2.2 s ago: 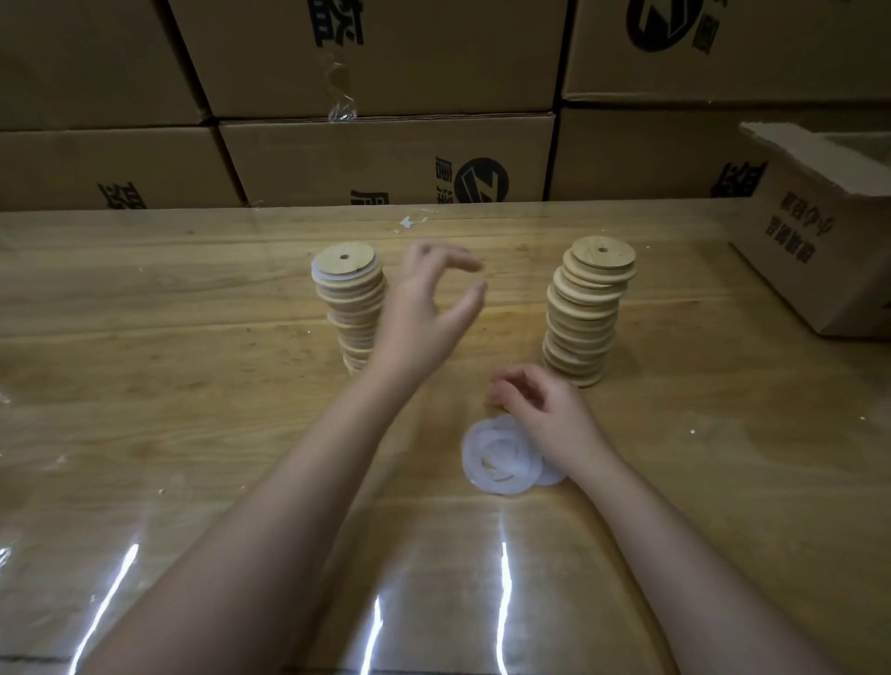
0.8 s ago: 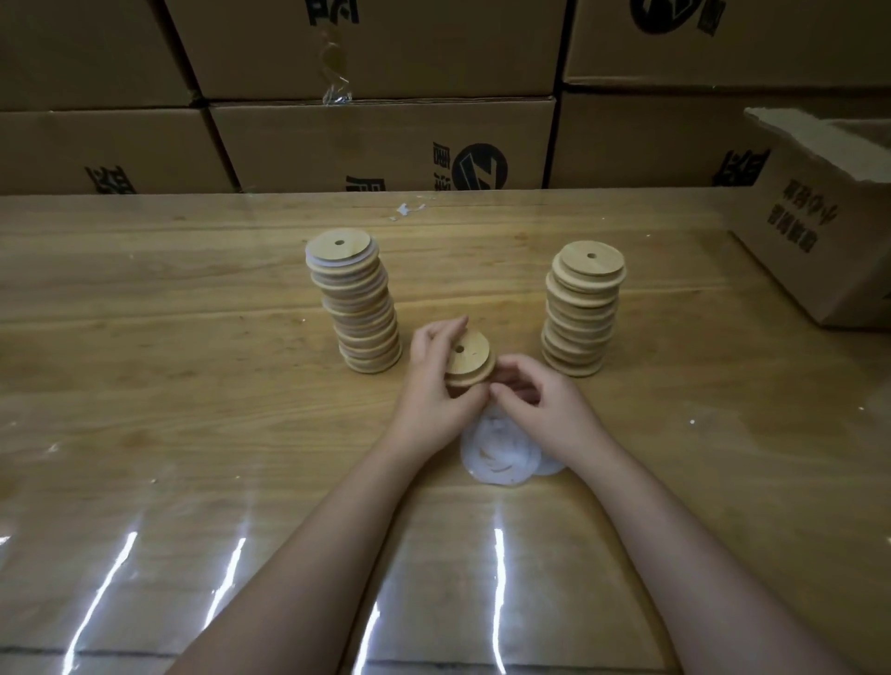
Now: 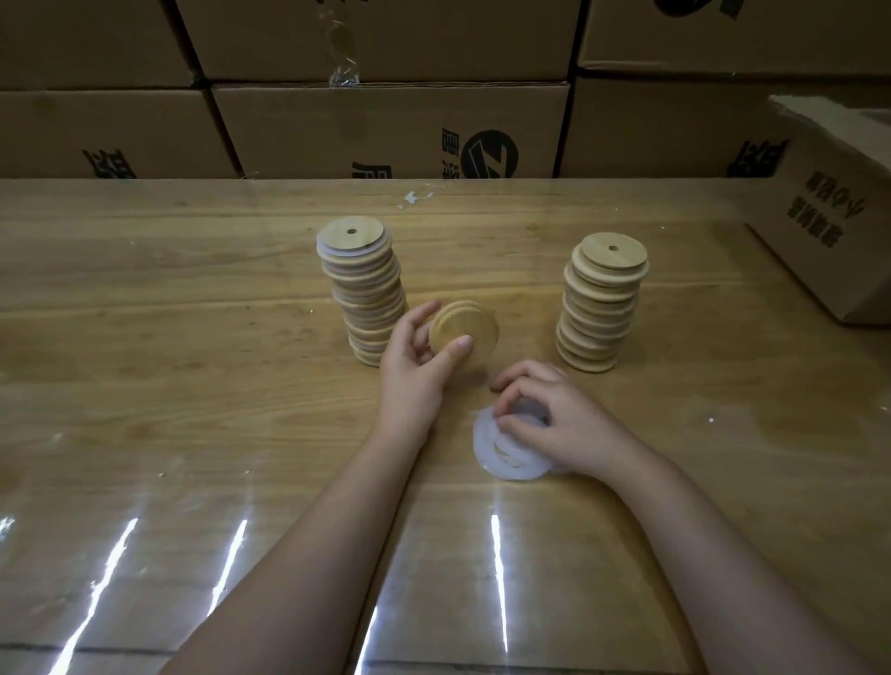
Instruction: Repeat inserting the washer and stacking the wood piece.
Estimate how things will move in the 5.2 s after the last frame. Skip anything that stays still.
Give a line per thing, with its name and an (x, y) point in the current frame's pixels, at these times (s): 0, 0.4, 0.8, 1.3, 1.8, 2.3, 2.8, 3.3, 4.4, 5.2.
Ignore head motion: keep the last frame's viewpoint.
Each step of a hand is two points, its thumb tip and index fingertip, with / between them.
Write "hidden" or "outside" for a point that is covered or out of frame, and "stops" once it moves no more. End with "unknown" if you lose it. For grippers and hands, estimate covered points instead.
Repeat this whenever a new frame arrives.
round wooden lid with hole: (464, 333) (460, 328) (495, 348) (489, 352) (508, 355) (514, 363) (510, 368) (515, 366) (512, 367) (510, 361)
translucent white ring washer: hidden hidden (504, 429) (500, 443) (511, 388) (517, 369) (512, 375) (517, 371) stops
left hand: (467, 343)/(440, 305) (461, 337)/(453, 309) (490, 356)/(479, 327) (485, 352)/(471, 311) (495, 357)/(505, 354) (501, 357)/(499, 353) (490, 351)/(488, 350) (496, 352)/(495, 348) (485, 353)/(491, 352) (484, 349)/(487, 351)
right hand: (498, 420)/(495, 414) (498, 417)/(502, 416) (508, 395)/(498, 379) (501, 411)/(501, 409) (520, 365)/(525, 363) (535, 353)/(535, 351) (530, 355)/(533, 355) (538, 351)/(536, 346) (539, 354)/(538, 352) (540, 355)/(537, 356)

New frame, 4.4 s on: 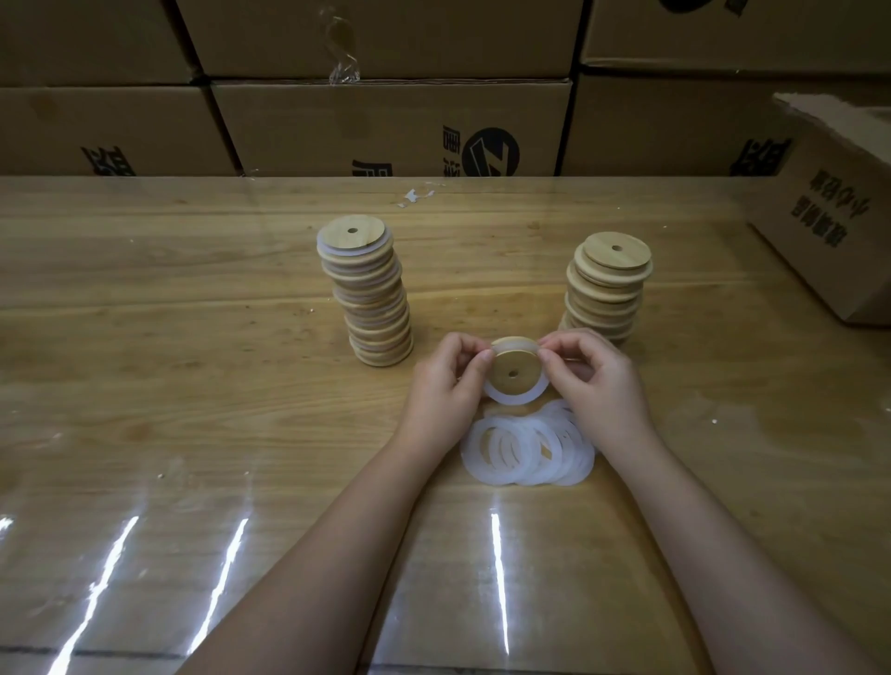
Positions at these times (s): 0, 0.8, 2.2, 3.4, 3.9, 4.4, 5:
round wooden lid with hole: (514, 367) (512, 361) (496, 367) (496, 356) (500, 359) stops
translucent white ring washer: (515, 373) (515, 367) (500, 379) (499, 363) stops
left hand: (486, 353)/(493, 353) (485, 350)/(488, 352) (504, 366)/(498, 341) (507, 370)/(506, 338) (502, 367)/(500, 345) (502, 368)/(497, 344) (498, 367)/(492, 343)
right hand: (541, 355)/(540, 353) (542, 356)/(538, 357) (521, 378)/(522, 375) (527, 367)/(525, 372) (537, 363)/(537, 363) stops

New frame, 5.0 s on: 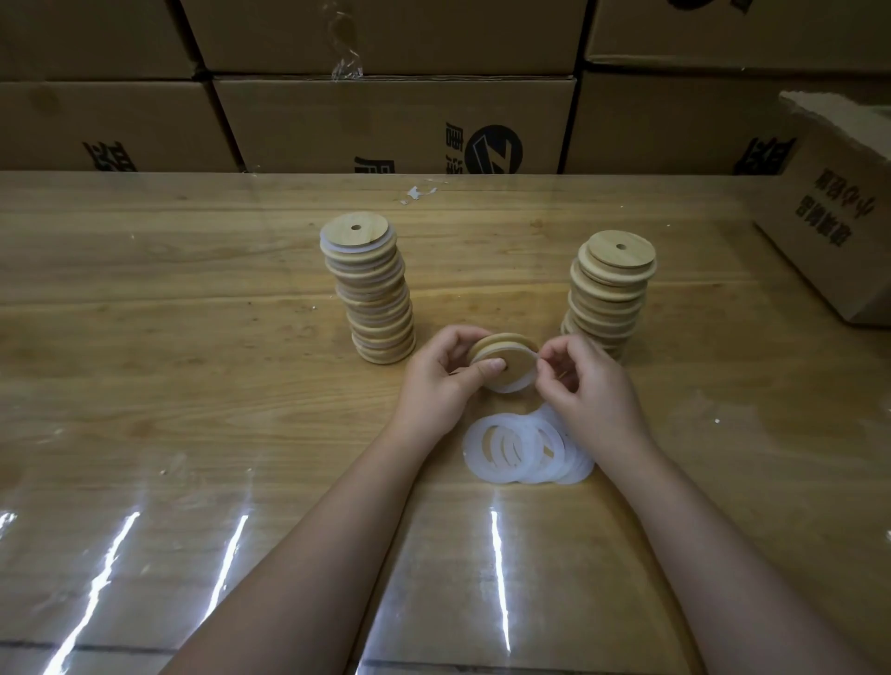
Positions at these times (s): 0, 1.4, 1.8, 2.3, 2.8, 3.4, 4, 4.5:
translucent white ring washer: (505, 367) (514, 360) (508, 360) (510, 354) (504, 355) (511, 349) (512, 350) (503, 353)
left hand: (501, 365)/(495, 341) (498, 366)/(506, 339) (498, 370)/(502, 341) (499, 359)/(498, 335) (484, 342)/(486, 322) (509, 381)/(498, 316) (511, 386)/(500, 315) (520, 373)/(496, 331)
right hand: (537, 367)/(538, 363) (550, 363)/(549, 358) (547, 366)/(544, 360) (548, 359)/(541, 358) (510, 383)/(522, 327) (519, 382)/(528, 319) (521, 386)/(531, 312) (517, 375)/(520, 328)

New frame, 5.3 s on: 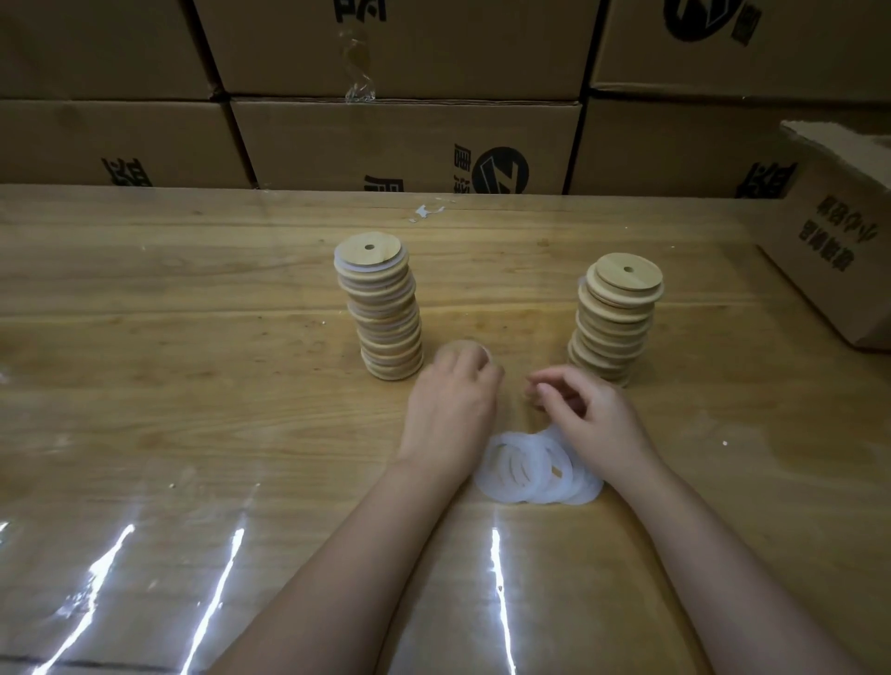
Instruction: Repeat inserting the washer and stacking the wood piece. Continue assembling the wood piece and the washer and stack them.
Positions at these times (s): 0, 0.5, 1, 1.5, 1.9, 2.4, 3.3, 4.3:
round wooden lid with hole: (628, 274) (628, 274) (629, 273) (568, 273) (476, 358) (502, 378) (521, 388) (527, 394)
translucent white ring washer: hidden hidden hidden (509, 466) (511, 467) (515, 449) (524, 397) (528, 401)
left hand: (482, 393)/(482, 385) (499, 375)/(509, 357) (652, 255)/(581, 264) (560, 272)/(543, 285) (462, 357)/(451, 357) (492, 376)/(480, 349) (508, 387)/(500, 383) (507, 377)/(498, 369)
right hand: (539, 391)/(524, 383) (601, 353)/(595, 380) (575, 364)/(598, 397) (570, 364)/(573, 390) (500, 441)/(496, 433) (516, 420)/(515, 421) (542, 376)/(539, 374) (543, 373)/(544, 373)

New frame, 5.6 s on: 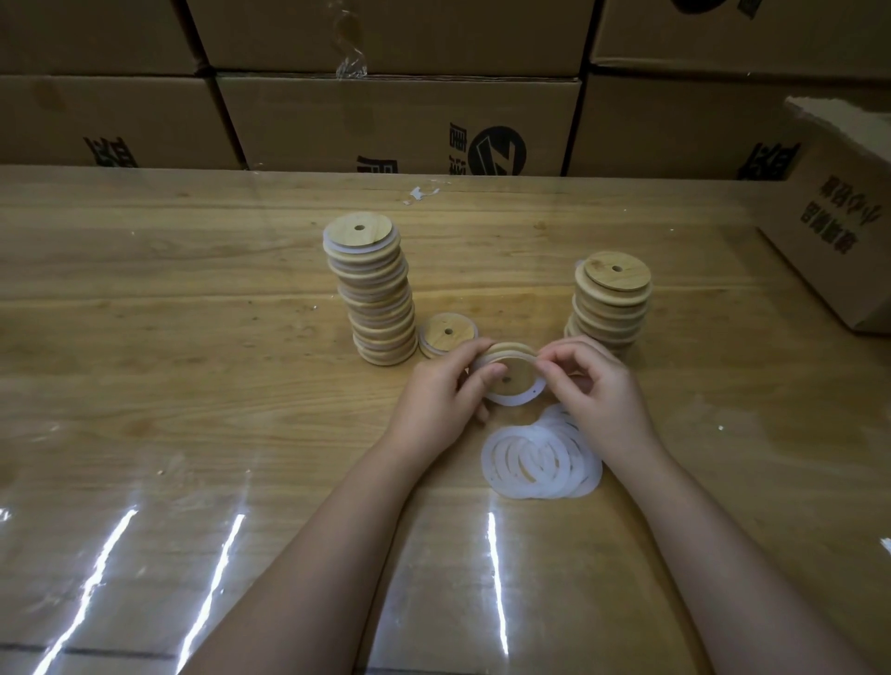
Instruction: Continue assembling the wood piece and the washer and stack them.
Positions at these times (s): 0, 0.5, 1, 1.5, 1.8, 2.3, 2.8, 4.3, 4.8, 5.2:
left hand: (498, 365)/(502, 345) (488, 360)/(494, 344) (502, 371)/(489, 357) (520, 378)/(510, 358) (516, 370)/(509, 355) (506, 367)/(504, 361) (507, 383)/(507, 353) (505, 366)/(505, 353) stops
right hand: (539, 365)/(535, 367) (534, 377)/(533, 383) (528, 388)/(529, 386) (535, 374)/(533, 365) (539, 368)/(537, 366) (542, 371)/(535, 368) (532, 376)/(532, 370) (549, 369)/(549, 361) (551, 368)/(548, 361) (538, 374)/(535, 366)

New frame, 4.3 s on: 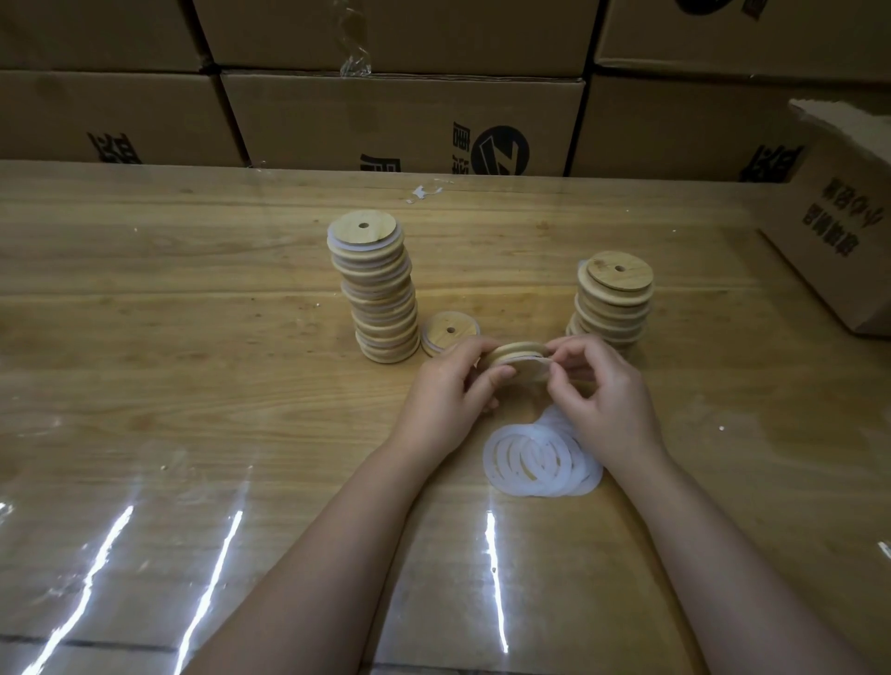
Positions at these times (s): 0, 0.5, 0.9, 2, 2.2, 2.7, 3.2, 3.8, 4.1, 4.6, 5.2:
translucent white ring washer: (518, 366) (519, 366) (510, 367) (505, 374) (507, 374) (500, 370) (512, 373) (504, 371) (512, 362) (511, 364) (506, 372)
left hand: (508, 365)/(507, 352) (506, 364)/(509, 347) (511, 367)/(506, 350) (501, 356)/(505, 349) (504, 359)/(502, 354) (493, 351)/(495, 349) (500, 369)/(508, 355) (485, 351)/(496, 354) (516, 363)/(512, 351) (505, 373)/(506, 346) (498, 383)/(495, 360)
right hand: (551, 368)/(551, 360) (553, 367)/(550, 360) (540, 373)/(537, 365) (541, 374)/(540, 368) (543, 375)/(542, 369) (533, 383)/(530, 368) (547, 369)/(546, 353) (537, 378)/(534, 357) (549, 366)/(548, 344) (551, 365)/(547, 340) (540, 365)/(539, 346)

